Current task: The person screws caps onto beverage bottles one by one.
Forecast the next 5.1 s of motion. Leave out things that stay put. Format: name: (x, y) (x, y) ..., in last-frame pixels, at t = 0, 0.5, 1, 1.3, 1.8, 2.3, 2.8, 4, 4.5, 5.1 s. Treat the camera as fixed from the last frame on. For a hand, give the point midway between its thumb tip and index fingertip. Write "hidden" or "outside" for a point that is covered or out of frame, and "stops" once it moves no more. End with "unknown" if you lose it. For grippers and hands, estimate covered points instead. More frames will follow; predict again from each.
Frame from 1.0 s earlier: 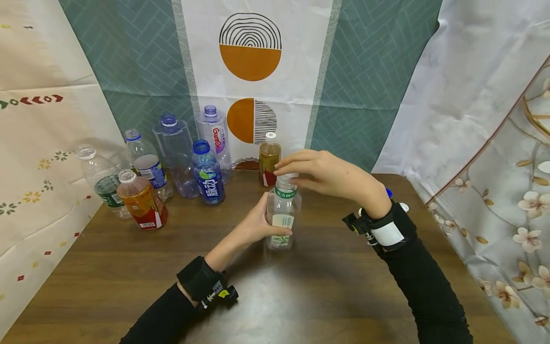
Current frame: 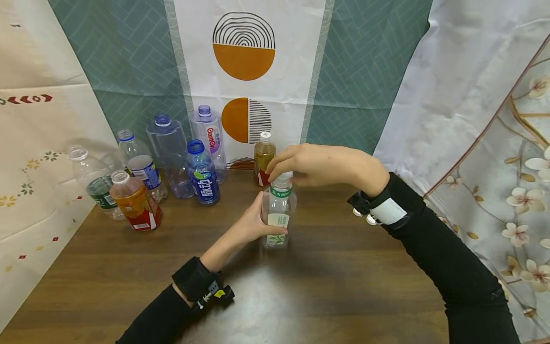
clear square bottle with pale green label: (278, 211) (278, 211) (278, 212) (278, 212) (278, 212) (278, 211) (278, 211) (278, 211) (279, 211) (277, 190)
large white bottle cap: (283, 176) (281, 175) (281, 176) (281, 176) (281, 174) (280, 175) (281, 176) (283, 175) (283, 176) (278, 153)
left hand: (278, 211) (278, 211) (278, 211) (278, 212) (278, 211) (278, 211) (278, 211) (278, 212) (274, 219) (271, 197)
right hand: (279, 180) (272, 180) (277, 180) (276, 178) (275, 178) (276, 177) (276, 179) (303, 219) (309, 223) (315, 220)

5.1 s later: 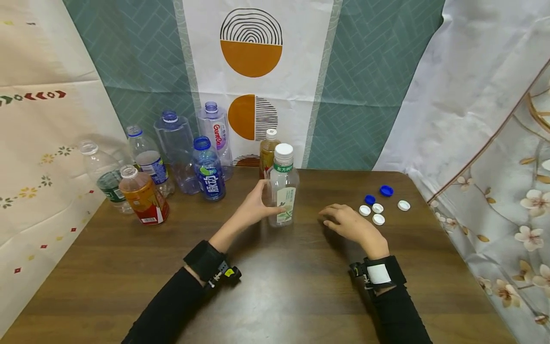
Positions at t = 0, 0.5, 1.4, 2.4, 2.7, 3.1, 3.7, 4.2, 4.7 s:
clear square bottle with pale green label: (282, 187) (298, 159) (303, 153) stops
large white bottle cap: (284, 151) (301, 123) (308, 119) stops
left hand: (276, 195) (290, 167) (295, 159) (270, 209) (204, 220) (118, 223) (97, 197) (110, 186) (123, 183)
right hand: (320, 219) (320, 219) (318, 220) (317, 225) (315, 226) stops

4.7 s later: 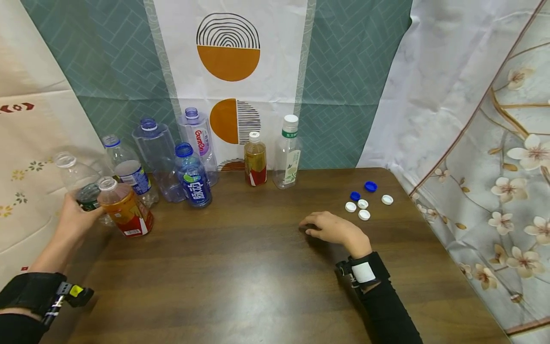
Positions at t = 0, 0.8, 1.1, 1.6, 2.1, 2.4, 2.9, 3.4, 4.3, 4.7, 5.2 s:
clear water bottle with dark green label: (86, 190) (68, 216) (78, 228) (128, 224) (163, 214) (188, 206) (230, 198) (263, 195) (268, 201) stops
left hand: (102, 195) (77, 221) (91, 233) (135, 227) (167, 219) (189, 211) (231, 204) (264, 200) (268, 208) stops

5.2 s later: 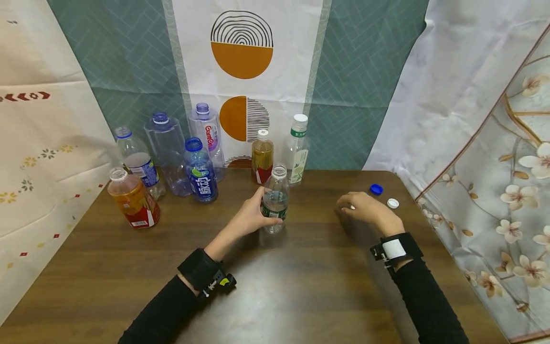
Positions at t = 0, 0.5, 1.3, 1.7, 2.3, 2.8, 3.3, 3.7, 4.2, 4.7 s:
small white cap with green logo: (393, 204) (393, 204) (390, 204) (390, 203) (368, 187) (340, 181) (311, 177) (299, 172) (284, 159) (280, 162)
right hand: (336, 209) (376, 195) (390, 206) (392, 204) (370, 191) (337, 178) (307, 176) (296, 172) (283, 159) (279, 164)

